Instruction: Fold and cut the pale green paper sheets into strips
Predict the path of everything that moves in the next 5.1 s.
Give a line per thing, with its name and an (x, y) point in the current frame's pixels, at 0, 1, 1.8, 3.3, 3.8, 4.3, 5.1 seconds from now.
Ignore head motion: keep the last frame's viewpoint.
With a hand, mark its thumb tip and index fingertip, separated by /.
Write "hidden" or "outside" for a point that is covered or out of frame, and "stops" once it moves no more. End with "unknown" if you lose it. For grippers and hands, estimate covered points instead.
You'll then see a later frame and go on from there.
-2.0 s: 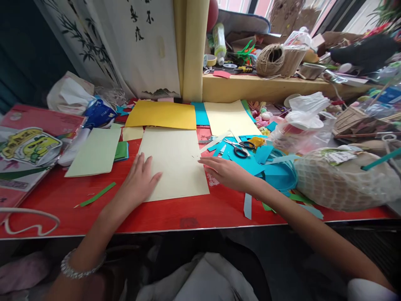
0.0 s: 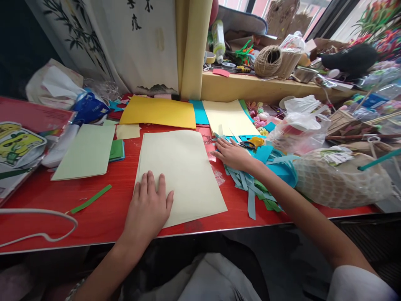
pale green paper sheet: (179, 176) (179, 176) (179, 176) (181, 186) (184, 183) (186, 182) (201, 171)
left hand: (171, 193)/(162, 175) (167, 235)/(176, 216) (164, 233)/(166, 229) (139, 247)/(157, 228) unknown
right hand: (213, 153)/(213, 146) (214, 221)/(201, 199) (213, 162)/(209, 161) (209, 231)/(202, 218) (213, 232)/(204, 226) (209, 236)/(203, 227) (214, 233)/(204, 217)

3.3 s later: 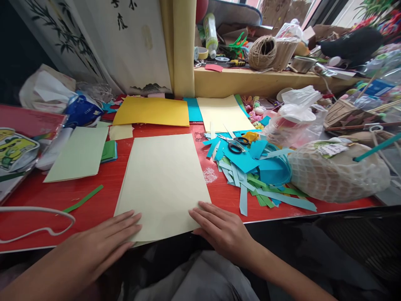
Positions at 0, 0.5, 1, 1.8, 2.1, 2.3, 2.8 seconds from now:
pale green paper sheet: (164, 184) (164, 181) (167, 180) (182, 170) (188, 170) (186, 158) (189, 154)
right hand: (197, 229)/(190, 215) (201, 230)/(192, 223) (196, 234)/(192, 225) (203, 230)/(193, 214) (204, 229)/(195, 212) (205, 228)/(194, 211) (215, 221)/(201, 210)

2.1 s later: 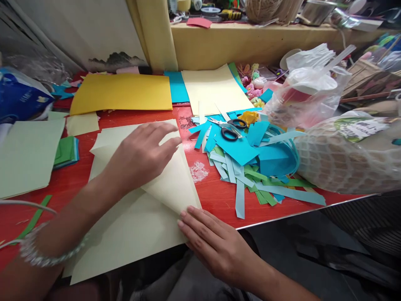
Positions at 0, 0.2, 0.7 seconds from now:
pale green paper sheet: (160, 177) (154, 161) (156, 158)
left hand: (175, 155)/(182, 148) (169, 183)/(183, 171) (166, 187)/(183, 164)
right hand: (192, 244)/(178, 225) (193, 243)/(177, 225) (204, 236)/(186, 221)

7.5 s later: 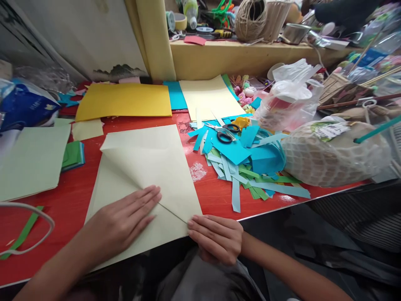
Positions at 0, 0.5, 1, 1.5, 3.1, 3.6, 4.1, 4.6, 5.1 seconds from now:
black-handled scissors: (224, 132) (224, 132) (224, 132) (224, 132) (224, 132) (224, 132) (223, 133) (229, 111) (184, 158)
left hand: (150, 218)/(165, 196) (140, 203)/(147, 176) (126, 175)/(117, 158) (124, 178)/(124, 157) (116, 180)/(131, 173) (122, 177)/(127, 167) unknown
right hand: (203, 245)/(190, 232) (199, 240)/(187, 231) (200, 240)/(186, 233) (228, 260)/(209, 250) (221, 133)/(225, 131) (221, 138)/(222, 129) (233, 135)/(236, 126) (242, 117)/(237, 106) (187, 171)/(173, 147)

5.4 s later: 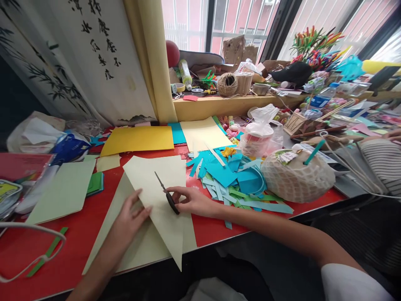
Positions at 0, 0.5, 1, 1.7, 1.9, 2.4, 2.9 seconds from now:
pale green paper sheet: (160, 192) (135, 203) (142, 163) (154, 175) (146, 158) (151, 171) (148, 172)
black-handled scissors: (169, 196) (184, 181) (194, 166) (182, 192) (185, 184) (184, 179) (184, 184)
left hand: (153, 200)/(142, 187) (117, 224)/(116, 210) (129, 180)/(126, 164) (146, 172)/(146, 162) (136, 164)/(131, 151) (144, 173)/(137, 161) (129, 168)/(126, 163)
right hand: (175, 207)/(162, 191) (183, 193)/(173, 175) (191, 181)/(184, 160) (178, 211)/(174, 201) (180, 200)/(178, 195) (180, 190)/(180, 189) (178, 198)/(178, 194)

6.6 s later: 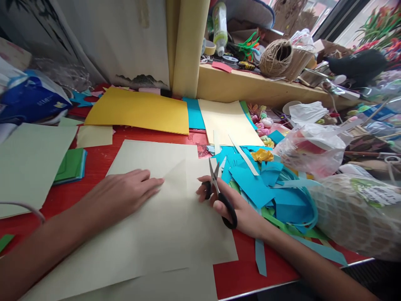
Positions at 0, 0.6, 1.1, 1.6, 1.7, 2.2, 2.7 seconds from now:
pale green paper sheet: (157, 222) (159, 218) (161, 215) (163, 214) (164, 214) (164, 214) (160, 209)
black-handled scissors: (218, 194) (218, 185) (203, 166) (188, 166) (187, 166) (189, 163) (192, 155)
left hand: (156, 188)/(163, 183) (170, 179)/(179, 175) (172, 174)/(188, 164) (175, 177)/(184, 173) (172, 179)/(182, 174) (72, 260)/(100, 233) unknown
right hand: (212, 202)/(199, 182) (209, 189)/(201, 181) (191, 175)/(191, 161) (183, 175)/(184, 161) (182, 175)/(184, 161) (180, 173)/(186, 163) (183, 159)/(187, 161)

